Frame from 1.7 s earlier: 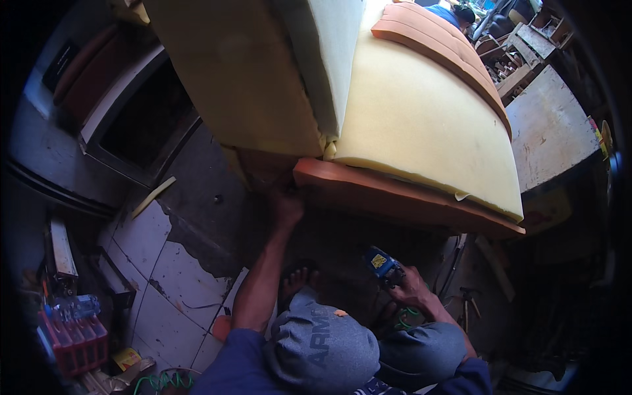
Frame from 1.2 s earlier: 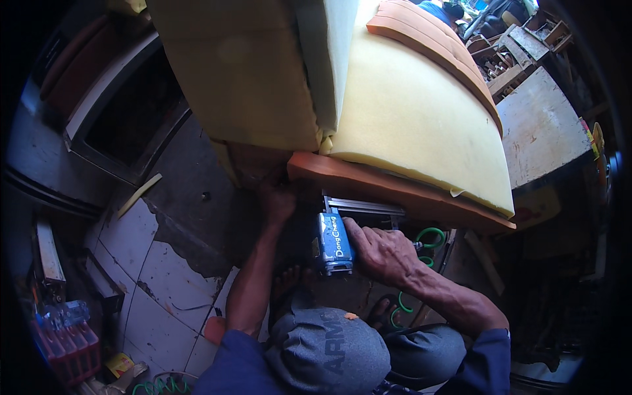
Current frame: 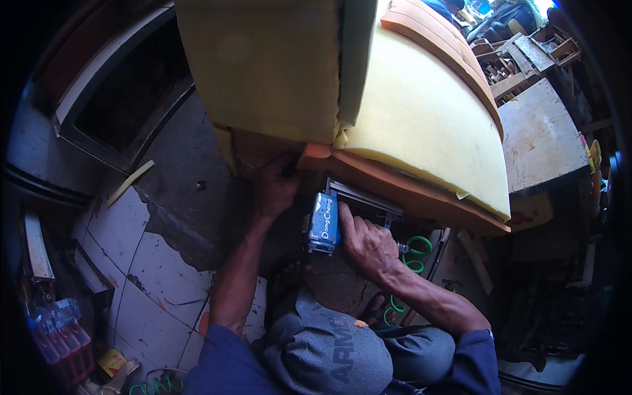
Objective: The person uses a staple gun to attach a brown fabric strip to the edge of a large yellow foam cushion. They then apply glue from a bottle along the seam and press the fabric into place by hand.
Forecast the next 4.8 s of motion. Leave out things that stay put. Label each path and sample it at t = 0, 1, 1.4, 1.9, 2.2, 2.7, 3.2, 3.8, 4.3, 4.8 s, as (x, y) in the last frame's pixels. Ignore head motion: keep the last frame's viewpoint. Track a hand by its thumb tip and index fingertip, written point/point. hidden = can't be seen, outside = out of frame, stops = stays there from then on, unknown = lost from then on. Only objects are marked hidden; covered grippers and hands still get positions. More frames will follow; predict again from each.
blue pneumatic staple gun: (331, 217) (323, 220) (325, 231) (318, 220) (320, 228) (312, 222) (335, 276) stops
long knife with wooden handle: (436, 257) (436, 257) (436, 257) (436, 257) (436, 257) (436, 257) (436, 257) (474, 274) (336, 198) hidden
straight orange foam offcut: hidden hidden (313, 163) (313, 163) (313, 163) (313, 163) (303, 152) (301, 157) (307, 158) (305, 167)
green coiled air hose: (415, 259) (408, 261) (406, 259) (400, 254) (400, 259) (393, 253) (384, 285) (374, 312) stops
left hand: (307, 173)/(302, 160) (301, 180)/(298, 168) (286, 174)/(283, 167) (292, 179)/(291, 173) (290, 176)/(290, 170) (289, 179)/(288, 168) (297, 155)/(282, 142) (291, 158)/(284, 151) (295, 166)/(290, 161) (296, 169)/(291, 165)
right hand: (349, 234)/(344, 204) (342, 235)/(336, 211) (343, 243)/(335, 218) (335, 230)/(332, 212) (334, 238)/(329, 216) (329, 239)/(326, 218) (358, 281)/(361, 267) (439, 293)/(438, 287) (360, 246)/(360, 224) (330, 240)/(328, 226)

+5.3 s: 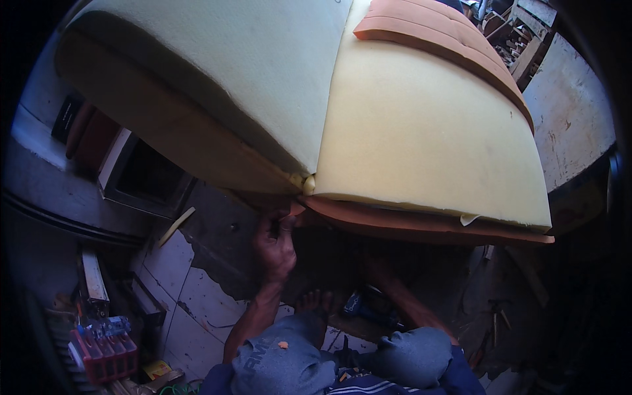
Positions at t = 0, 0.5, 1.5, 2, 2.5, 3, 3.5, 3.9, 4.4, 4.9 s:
blue pneumatic staple gun: (367, 308) (367, 308) (367, 308) (367, 308) (367, 308) (367, 308) (363, 294) (417, 276) (419, 248) (394, 236)
straight orange foam offcut: (294, 210) (290, 226) (263, 266) hidden hidden hidden hidden hidden hidden hidden
left hand: (292, 219)/(287, 214) (277, 234)/(275, 229) (226, 269)/(231, 263) (327, 245)/(340, 231) (414, 227)/(432, 205) (414, 182)/(423, 177) (401, 165)/(411, 150) (382, 150)/(385, 134) (378, 165)/(384, 147) (370, 169)/(377, 148)
right hand: (355, 258)/(353, 249) (364, 268)/(360, 253) (386, 277)/(383, 264) (428, 295)/(438, 284) (374, 316)/(378, 296) (356, 275)/(366, 266) (347, 291)/(360, 281) (396, 270)/(408, 259) (402, 238)/(416, 228) (370, 230)/(390, 227)

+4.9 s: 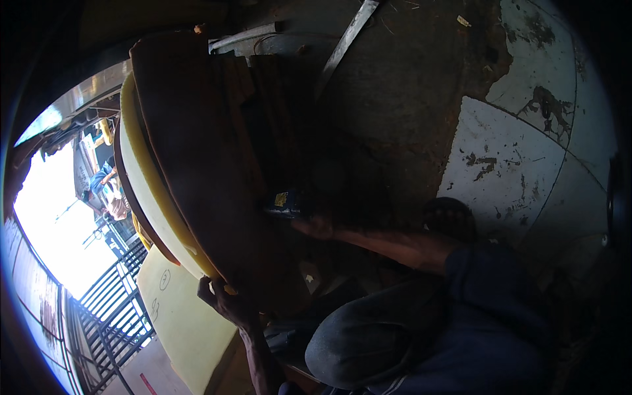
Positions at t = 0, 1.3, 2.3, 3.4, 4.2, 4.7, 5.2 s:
blue pneumatic staple gun: (286, 205) (305, 240) (320, 260) (383, 145) (499, 92) stops
left hand: (231, 276)/(217, 277) (261, 294)/(241, 294) (263, 304)/(252, 309) (266, 289)/(237, 300) (266, 284)/(240, 285) (273, 296)/(259, 293) (198, 215)/(189, 202)
right hand: (293, 224)/(288, 196) (312, 255)/(308, 238) (323, 273)/(316, 258) (411, 161)/(402, 127) (372, 136)/(361, 113) outside outside

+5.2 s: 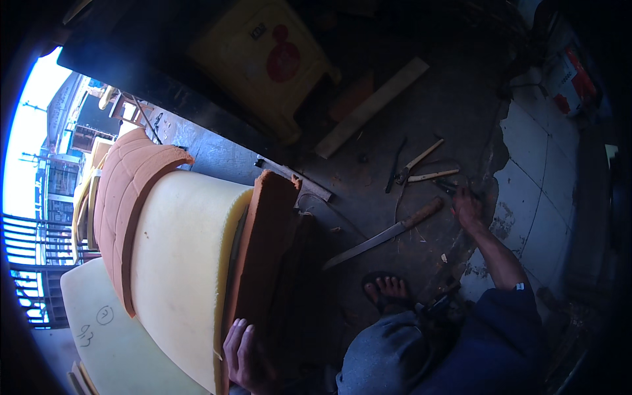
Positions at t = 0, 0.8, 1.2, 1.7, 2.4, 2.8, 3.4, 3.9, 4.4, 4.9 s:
orange-handled scissors: (449, 188) (338, 215) (296, 208) (295, 209) (297, 217) (303, 214) (304, 210) (308, 185) (297, 168) (341, 181)
ragged orange foam offcut: (276, 180) (276, 180) (276, 180) (276, 180) (276, 180) (276, 180) (272, 194) (266, 176) (256, 154) (300, 155)
left hand: (256, 342)/(249, 329) (297, 250)/(297, 226) (294, 258)/(290, 238) (292, 257)/(287, 246) (292, 255)/(291, 240) (291, 261)/(291, 239) (284, 263)/(285, 245) (291, 263)/(290, 245) (289, 255)/(288, 242) (263, 229)/(257, 220)
right hand: (456, 203)/(460, 190) (327, 236)/(326, 209) (296, 240)/(291, 214) (296, 238)/(287, 213) (295, 235)/(288, 221) (291, 226)/(280, 211) (283, 220)/(276, 199) (281, 201)/(271, 185) (296, 181)/(297, 165) (289, 225)/(278, 209)

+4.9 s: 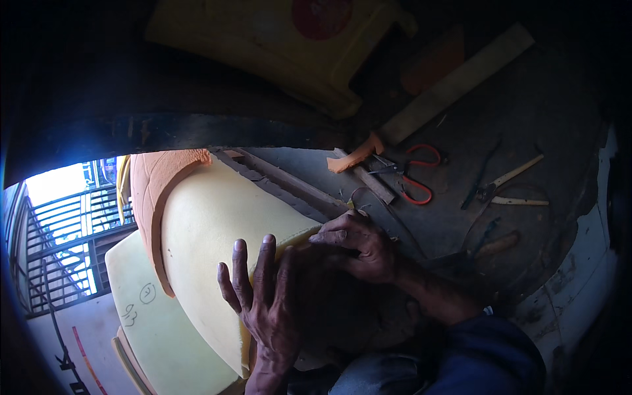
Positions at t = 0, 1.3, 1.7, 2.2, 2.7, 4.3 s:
orange-handled scissors: (407, 172) (407, 172) (407, 172) (407, 172) (407, 172) (432, 192)
glue bottle with blue cap: hidden hidden hidden hidden (365, 333) (337, 330)
ragged orange foam offcut: (355, 156) (336, 192) (345, 203) stops
left hand: (295, 277)/(288, 263) (308, 272)/(280, 251) (260, 371)/(246, 368) outside (353, 377)/(323, 326) (359, 332)/(337, 305)
right hand: (331, 258)/(318, 240) (333, 200)/(328, 173) unknown

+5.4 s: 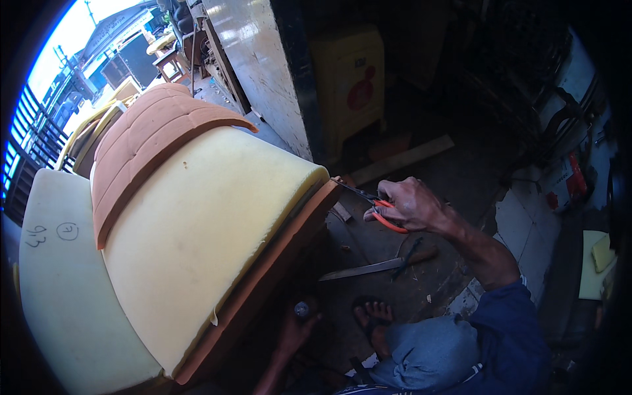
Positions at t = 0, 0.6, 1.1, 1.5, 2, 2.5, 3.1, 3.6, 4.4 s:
orange-handled scissors: (377, 205) (415, 165) (427, 237) (427, 237) (427, 237) (427, 237) hidden hidden hidden
glue bottle with blue cap: (301, 314) (304, 311) (322, 300) (326, 314) (324, 321) (307, 334) (295, 375) (297, 368) (274, 387)
left hand: (321, 315)/(301, 298) (322, 311)/(300, 296) (339, 306)/(316, 295) (340, 308)/(321, 298) (337, 312)/(322, 301) (313, 322)/(305, 314) (296, 369)/(289, 367) (303, 364)/(293, 363) (277, 378)/(267, 379)
right hand: (369, 216)/(390, 201) (401, 173)/(413, 176) (330, 290)/(321, 269) (326, 289)/(320, 276) (323, 294)/(318, 282) (304, 324)/(284, 339) (169, 357)/(176, 370) (188, 334)/(191, 342) (264, 359)/(237, 368)

